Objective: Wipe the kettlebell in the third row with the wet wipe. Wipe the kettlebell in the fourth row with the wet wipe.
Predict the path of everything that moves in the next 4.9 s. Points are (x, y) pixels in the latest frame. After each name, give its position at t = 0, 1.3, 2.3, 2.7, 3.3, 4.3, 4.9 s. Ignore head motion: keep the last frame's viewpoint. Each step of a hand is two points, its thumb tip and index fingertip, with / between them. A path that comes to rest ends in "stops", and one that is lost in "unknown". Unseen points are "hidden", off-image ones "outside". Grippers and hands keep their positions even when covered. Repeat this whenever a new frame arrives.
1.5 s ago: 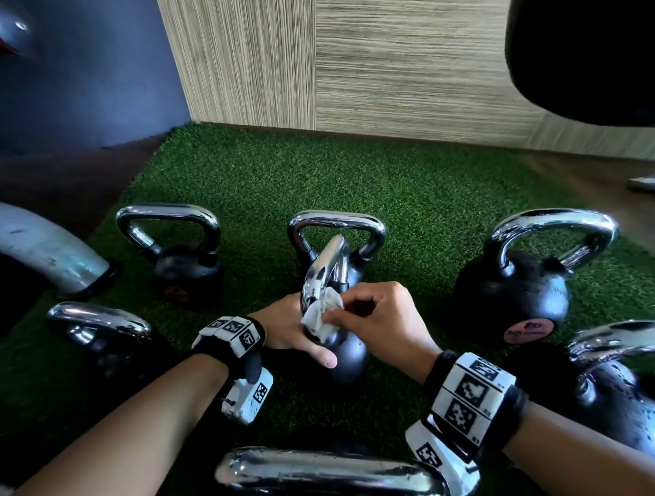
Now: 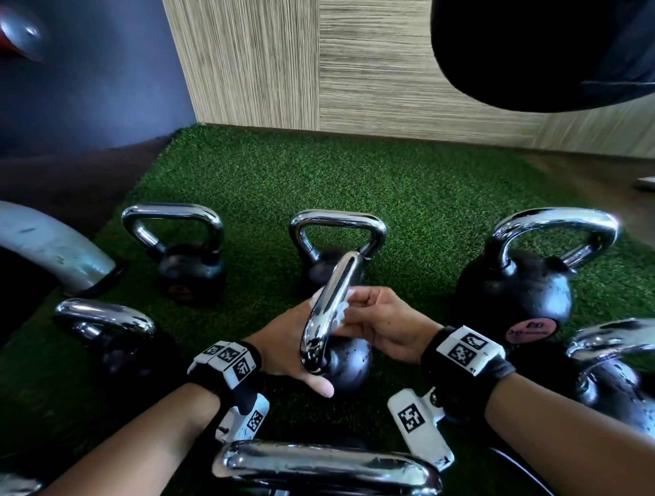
white wet wipe: (336, 305) (355, 288) (370, 267) (383, 279) (406, 300) (397, 484) (380, 458)
black kettlebell with chrome handle: (337, 337) (336, 339) (342, 340) (344, 347) (322, 362) stops
black kettlebell with chrome handle: (327, 470) (327, 470) (327, 470) (327, 470) (327, 470) outside outside
left hand: (336, 392)/(348, 311) (333, 394)/(348, 306) (305, 346)/(310, 309) (304, 320)/(324, 290) (245, 324)/(285, 267) outside/(306, 460) outside/(305, 446)
right hand: (336, 318)/(323, 308) (349, 290)/(358, 295) (372, 284)/(363, 277) (385, 295)/(389, 292) (401, 312)/(404, 289) outside/(382, 462) (365, 469)/(361, 441)

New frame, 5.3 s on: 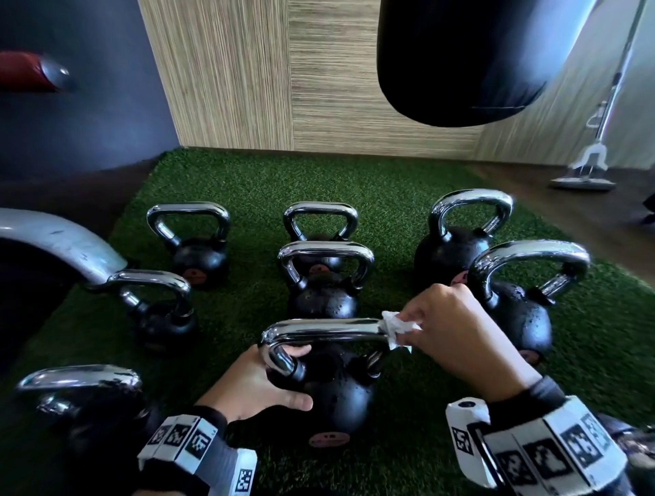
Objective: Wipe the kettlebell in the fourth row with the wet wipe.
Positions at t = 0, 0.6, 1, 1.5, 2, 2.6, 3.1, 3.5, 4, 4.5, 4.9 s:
white wet wipe: (397, 328) (394, 364) (392, 386) (324, 328) (316, 303) (294, 320) (261, 368) (272, 379) (315, 322) (322, 318) (323, 302)
black kettlebell with chrome handle: (327, 382) (327, 383) (322, 388) (322, 388) (322, 388) (328, 384) (323, 385) (324, 384) (329, 372) (330, 366) (328, 366)
left hand: (311, 408)/(314, 351) (309, 412)/(312, 350) (271, 391)/(268, 386) (324, 306)/(340, 332) (321, 305)/(328, 284) (281, 327)/(286, 310) (262, 367)/(262, 357) (280, 382)/(281, 393) (322, 323)/(315, 321) (324, 318)/(321, 313) (322, 303)/(321, 290)
right hand: (392, 337)/(398, 326) (388, 381)/(399, 381) (396, 397)/(395, 398) (329, 338)/(363, 304) (388, 367)/(396, 338) (351, 376)/(356, 354) (353, 376)/(357, 356) (352, 377)/(357, 356) (375, 428)/(358, 418) (323, 370)/(338, 342) (326, 367)/(340, 340)

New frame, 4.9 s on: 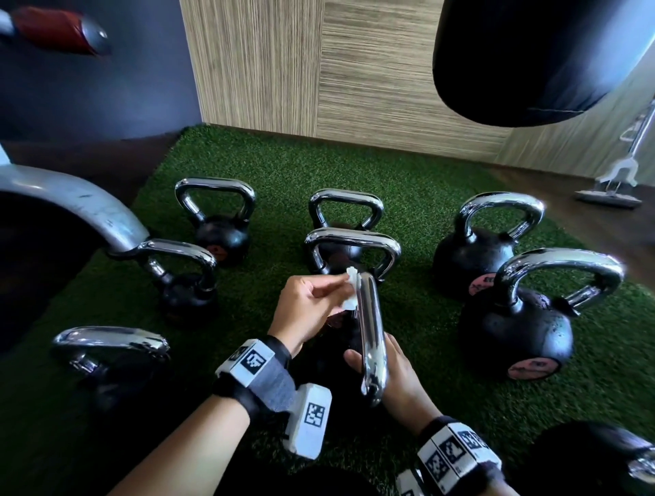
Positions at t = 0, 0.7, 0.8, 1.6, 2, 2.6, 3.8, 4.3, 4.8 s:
white wet wipe: (350, 289) (357, 331) (350, 375) (351, 388) (336, 298) (380, 281) (384, 295) (384, 278) (363, 317)
left hand: (350, 291)/(350, 278) (355, 351)/(355, 334) (351, 383)/(352, 366) (352, 399)/(348, 392) (339, 306)/(327, 295) (338, 282)/(356, 287) (366, 400)/(376, 324) (355, 383)/(364, 330) (355, 382)/(364, 334)
right hand: (347, 354)/(360, 329) (353, 358)/(359, 329) (358, 362)/(360, 331) (349, 356)/(355, 334) (393, 302)/(388, 281) (382, 294)/(384, 283) (382, 299)/(382, 290) (388, 281)/(385, 270) (367, 327)/(368, 322)

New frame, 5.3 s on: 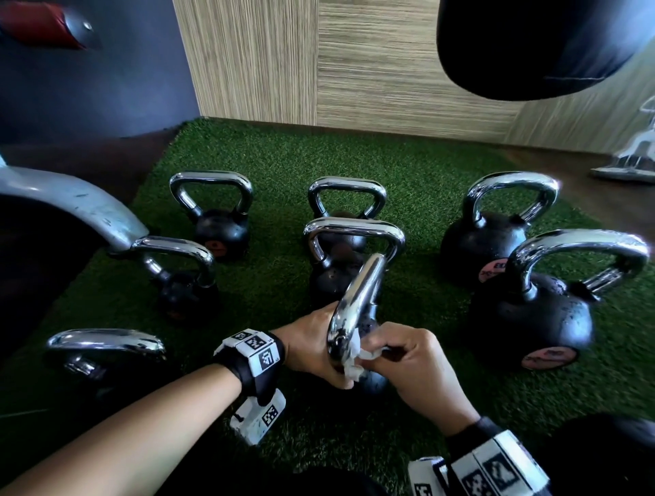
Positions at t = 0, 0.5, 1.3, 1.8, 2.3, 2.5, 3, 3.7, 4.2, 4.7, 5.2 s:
white wet wipe: (354, 355) (345, 364) (357, 326) (391, 294) (387, 283) (356, 294) (410, 271) (426, 306) (481, 332) (408, 418) (416, 483)
black kettlebell with chrome handle: (360, 337) (357, 350) (359, 349) (361, 348) (360, 347) (359, 348) (357, 352) (349, 360) (354, 359) stops
larger black kettlebell with chrome handle: (333, 484) (333, 484) (333, 484) (333, 484) (333, 484) (333, 484) (333, 484) (333, 484) (333, 484) (333, 484) outside
left hand: (355, 387)/(363, 337) (358, 399)/(376, 317) (357, 400)/(377, 325) (357, 400)/(370, 315) (357, 396)/(364, 307) (358, 397)/(365, 306) (334, 390)/(348, 297) (315, 342)/(364, 289) (302, 319)/(322, 273) (213, 452)/(258, 434) outside
right hand: (358, 359)/(364, 358) (349, 359)/(340, 360) (368, 344)/(345, 318) (371, 307)/(384, 293) (385, 287)/(386, 290) (368, 289)/(380, 308) (397, 275)/(407, 269) (411, 324)/(404, 289) (461, 353)/(457, 334) (407, 458)/(373, 410) outside/(392, 465)

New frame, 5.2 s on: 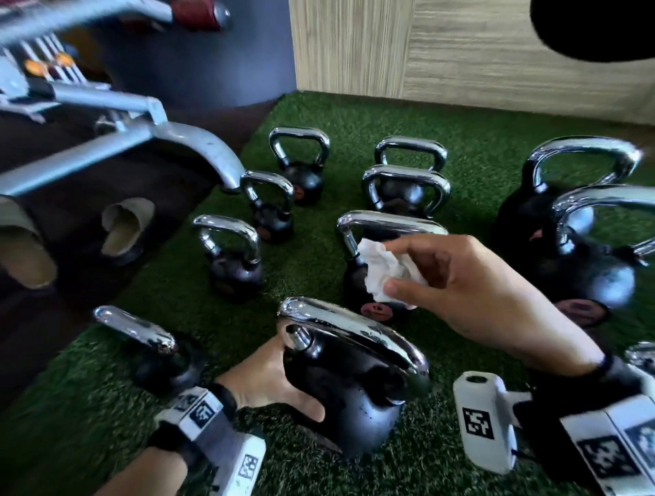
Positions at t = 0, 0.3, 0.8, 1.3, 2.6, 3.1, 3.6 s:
white wet wipe: (387, 272) (388, 295) (332, 318) (423, 352) (355, 376) (353, 328) (297, 307)
larger black kettlebell with chrome handle: (346, 380) (347, 377) (338, 378) (339, 379) (312, 408) (345, 388) (343, 383)
left hand: (320, 413)/(323, 335) (321, 412)/(321, 345) (326, 417)/(316, 347) (326, 415)/(315, 345) (324, 368)/(357, 384) (344, 325)/(350, 291) (276, 309)/(281, 294)
right hand: (383, 289)/(375, 261) (381, 305)/(376, 285) (355, 347)/(348, 359) (425, 333)/(418, 337) (340, 401)/(351, 398) (362, 377)/(373, 356) (367, 387)/(377, 364)

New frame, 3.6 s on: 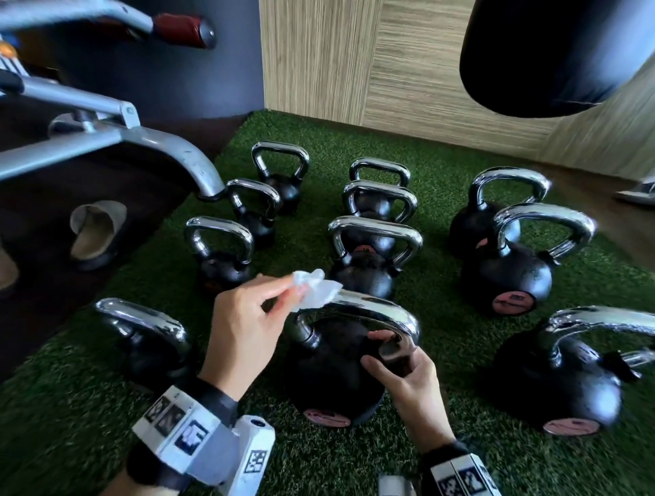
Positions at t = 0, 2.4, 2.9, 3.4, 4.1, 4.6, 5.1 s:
white wet wipe: (314, 289) (351, 279) (349, 334) (348, 385) (332, 276) (397, 280) (368, 290)
larger black kettlebell with chrome handle: (345, 360) (342, 350) (345, 345) (347, 340) (337, 342) (350, 348) (354, 343)
left hand: (296, 291)/(299, 279) (348, 299)/(345, 288) unknown
right hand: (366, 362)/(373, 342) (337, 332)/(342, 315) unknown

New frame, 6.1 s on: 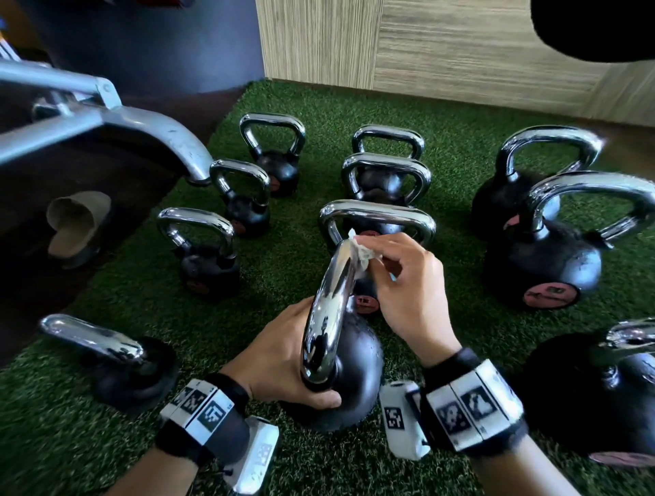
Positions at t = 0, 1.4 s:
right hand: (376, 262)/(359, 238) (327, 361)/(327, 365)

